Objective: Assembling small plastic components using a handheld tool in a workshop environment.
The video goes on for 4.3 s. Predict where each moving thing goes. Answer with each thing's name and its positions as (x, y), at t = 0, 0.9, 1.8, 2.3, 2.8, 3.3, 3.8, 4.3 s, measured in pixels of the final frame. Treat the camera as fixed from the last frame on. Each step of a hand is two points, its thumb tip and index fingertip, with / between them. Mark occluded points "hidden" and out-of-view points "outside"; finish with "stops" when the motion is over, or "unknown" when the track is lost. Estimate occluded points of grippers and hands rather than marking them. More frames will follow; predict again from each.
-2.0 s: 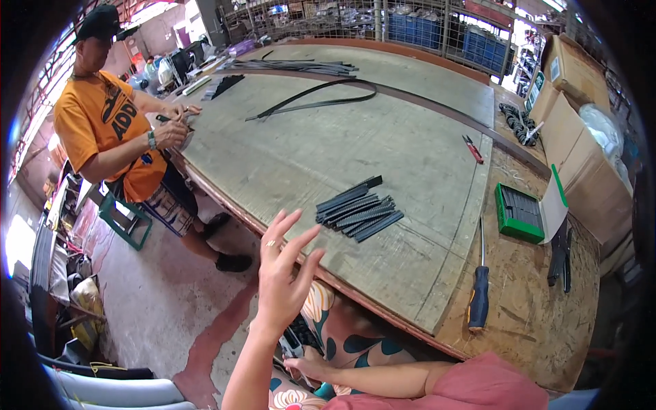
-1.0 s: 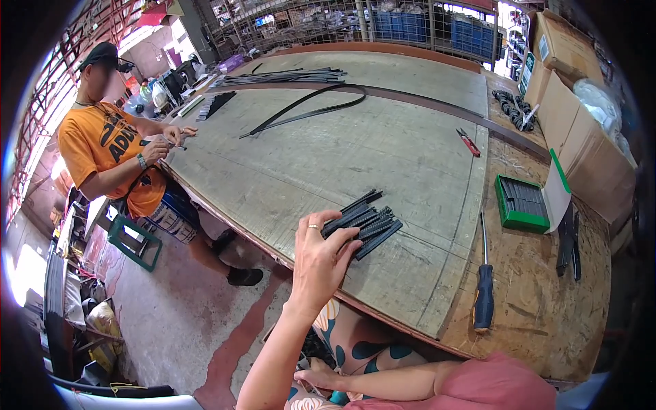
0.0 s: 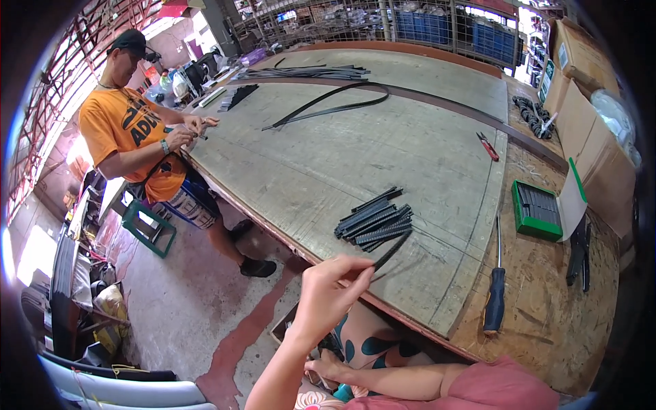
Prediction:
metal plier stapler: (318, 357) (303, 313) (300, 333) (298, 335) (300, 324) (300, 325) (291, 357) (289, 371)
short black ribbed strip: (392, 251) (303, 354) (287, 351) (287, 349) (292, 344) (292, 343) (255, 357) (255, 364)
left hand: (368, 276)/(367, 267) (308, 373)/(309, 368) (277, 348)/(280, 346) (282, 346)/(285, 347) (288, 347)/(290, 345) (291, 348)/(291, 346) (252, 360)/(253, 359) (256, 372)/(254, 370)
right hand: (305, 367)/(310, 368) (298, 337)/(297, 332) (299, 355)/(291, 343) (298, 354)/(292, 342) (300, 345)/(299, 337) (301, 346)/(300, 337) (307, 365)/(298, 351) (311, 372)/(297, 357)

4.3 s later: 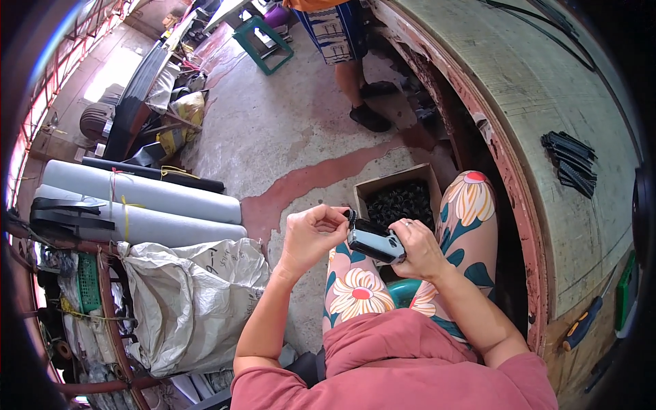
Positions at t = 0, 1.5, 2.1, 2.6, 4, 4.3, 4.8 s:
metal plier stapler: (375, 242) (401, 242) (415, 231) (424, 218) (415, 235) (402, 239) (439, 206)
short black ribbed strip: (350, 216) (381, 211) (369, 189) (385, 189) hidden hidden hidden
short black ribbed strip: hidden hidden hidden hidden (574, 187) (559, 184) (393, 239)
left hand: (345, 226)/(343, 222) (390, 253)/(419, 252) (353, 186)/(371, 173) (373, 181)/(387, 170) (558, 181)/(557, 169) (533, 186)/(534, 175) (383, 259)/(385, 254)
right hand: (394, 256)/(396, 232) (382, 278)/(383, 264) (396, 260)/(395, 252) (405, 244)/(405, 238) (395, 245)/(399, 236) (392, 247)/(396, 238) (413, 227)/(414, 222)

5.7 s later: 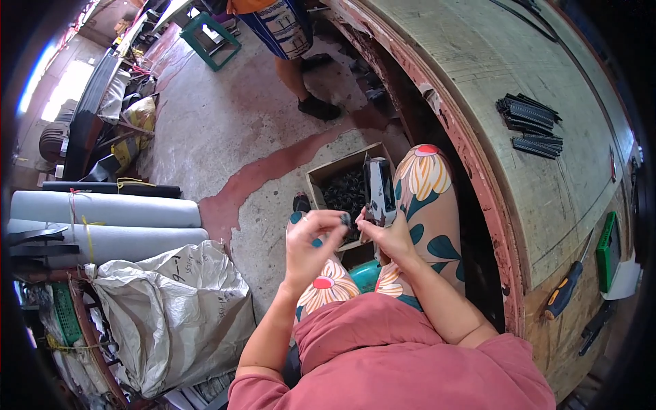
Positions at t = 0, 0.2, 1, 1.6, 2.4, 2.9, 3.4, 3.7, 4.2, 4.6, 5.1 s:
metal plier stapler: (379, 193) (376, 205) (369, 204) (373, 201) (331, 242) (329, 245) (335, 239) (351, 226) (362, 211) (355, 219) (376, 202)
short black ribbed strip: (345, 220) (334, 220) (349, 219) (353, 218) (295, 217) (302, 223) (308, 217) (325, 198) (336, 182) (319, 177) hidden
left hand: (344, 232)/(342, 225) (323, 211)/(325, 210) (343, 220)/(344, 221) (347, 223)/(346, 221) (289, 221)/(288, 219) (297, 231)/(296, 227) (291, 212)/(292, 213) (314, 220)/(345, 225) (311, 201)/(334, 192) (307, 179)/(318, 164) (321, 174)/(321, 158)
right hand: (361, 222)/(362, 217) (354, 233)/(354, 216) (356, 230)/(359, 216) (357, 229)/(360, 218) (345, 262)/(349, 233) (350, 261)/(347, 233) (348, 255)/(349, 239) (338, 260)/(341, 255) (346, 244)/(346, 237) (345, 249)/(344, 239) (355, 233)/(354, 227)

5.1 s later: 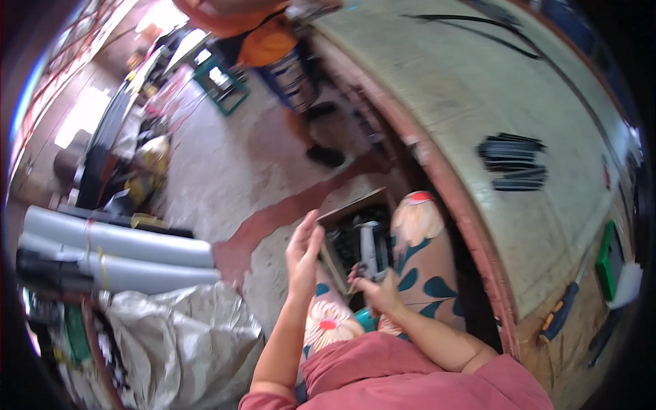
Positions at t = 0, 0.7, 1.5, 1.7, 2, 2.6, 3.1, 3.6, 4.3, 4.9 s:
metal plier stapler: (372, 250) (353, 234) (382, 238) (381, 240) (379, 240) (370, 260) (367, 255) (368, 252) (364, 256) (330, 294)
short black ribbed strip: hidden (514, 187) (352, 279) (356, 282) (362, 286) (339, 274) (346, 268) (348, 267) (344, 269) (299, 271)
left hand: (318, 230)/(317, 215) (488, 191)/(493, 176) (343, 298)/(344, 293) (348, 305)/(349, 303) (359, 306)/(356, 298) (330, 265)/(332, 265) (338, 269)/(340, 270) (343, 272)/(343, 271) (339, 273)/(337, 272) (293, 278)/(292, 275)
right hand: (354, 280)/(353, 275) (346, 273)/(355, 263) (363, 263)/(363, 257) (364, 266)/(363, 259) (363, 269)/(362, 262) (352, 282)/(352, 264) (353, 279)/(355, 265) (355, 276)/(356, 266) (351, 280)/(356, 270) (345, 308)/(347, 285)

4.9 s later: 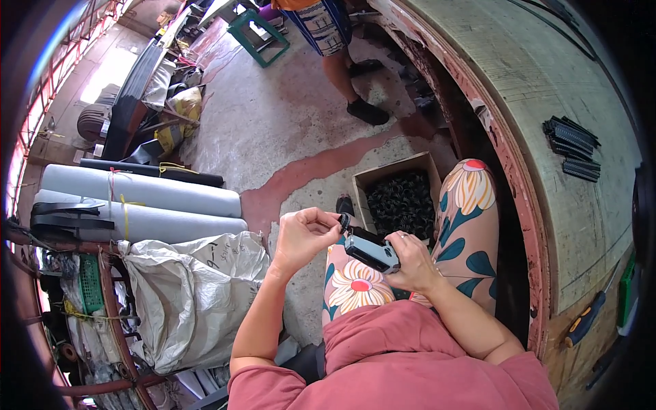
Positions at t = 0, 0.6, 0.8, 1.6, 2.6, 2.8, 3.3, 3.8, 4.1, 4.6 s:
metal plier stapler: (371, 251) (371, 253) (372, 252) (403, 242) (404, 220) (410, 212) (400, 191) (400, 189) (408, 196) (434, 200)
short black ribbed strip: (344, 221) (350, 226) (352, 227) (382, 212) (373, 179) hidden hidden hidden hidden hidden
short black ribbed strip: hidden hidden hidden hidden hidden hidden hidden (581, 189) (570, 195) (394, 231)
left hand: (337, 227)/(335, 225) (345, 235)/(343, 232) (346, 236)/(344, 232) (398, 243)/(421, 243) (364, 181)/(375, 169) (394, 182)/(385, 162) (565, 182)/(573, 166) (563, 186)/(560, 173) (543, 201)/(546, 188) (381, 249)/(382, 248)
right hand: (384, 268)/(391, 244) (387, 269)/(391, 244) (389, 269)/(392, 244) (382, 273)/(383, 265) (390, 249)/(390, 242) (393, 241)/(393, 238) (387, 234)/(394, 224) (386, 232)/(393, 230) (394, 233)/(400, 232) (410, 222)/(410, 219)

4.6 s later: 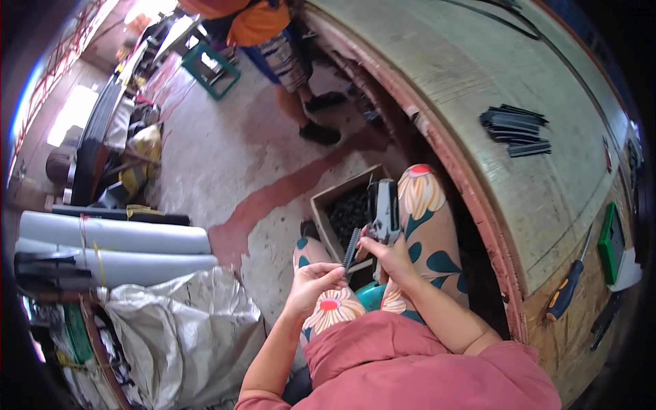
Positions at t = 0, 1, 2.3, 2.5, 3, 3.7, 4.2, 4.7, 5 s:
metal plier stapler: (383, 213) (373, 222) (371, 229) (369, 229) (336, 268) (335, 270) (349, 266) (365, 257) (365, 236)
short black ribbed strip: (351, 249) (338, 244) (351, 246) (351, 246) (296, 240) (309, 249) (323, 243) (339, 231) (341, 212)
left hand: (341, 268)/(342, 268) (338, 254)/(336, 249) (347, 250)/(347, 248) (346, 251)/(346, 250) (291, 247)/(291, 244) (303, 259)/(302, 255) (282, 230)/(301, 234) (342, 256)/(378, 250) (311, 219)/(326, 202)
right hand: (364, 239)/(363, 235) (358, 250)/(359, 243) (359, 253)/(362, 243) (357, 254)/(361, 243) (348, 285)/(351, 257) (352, 285)/(350, 258) (346, 288)/(350, 270) (347, 286)/(346, 276) (353, 267)/(350, 264)

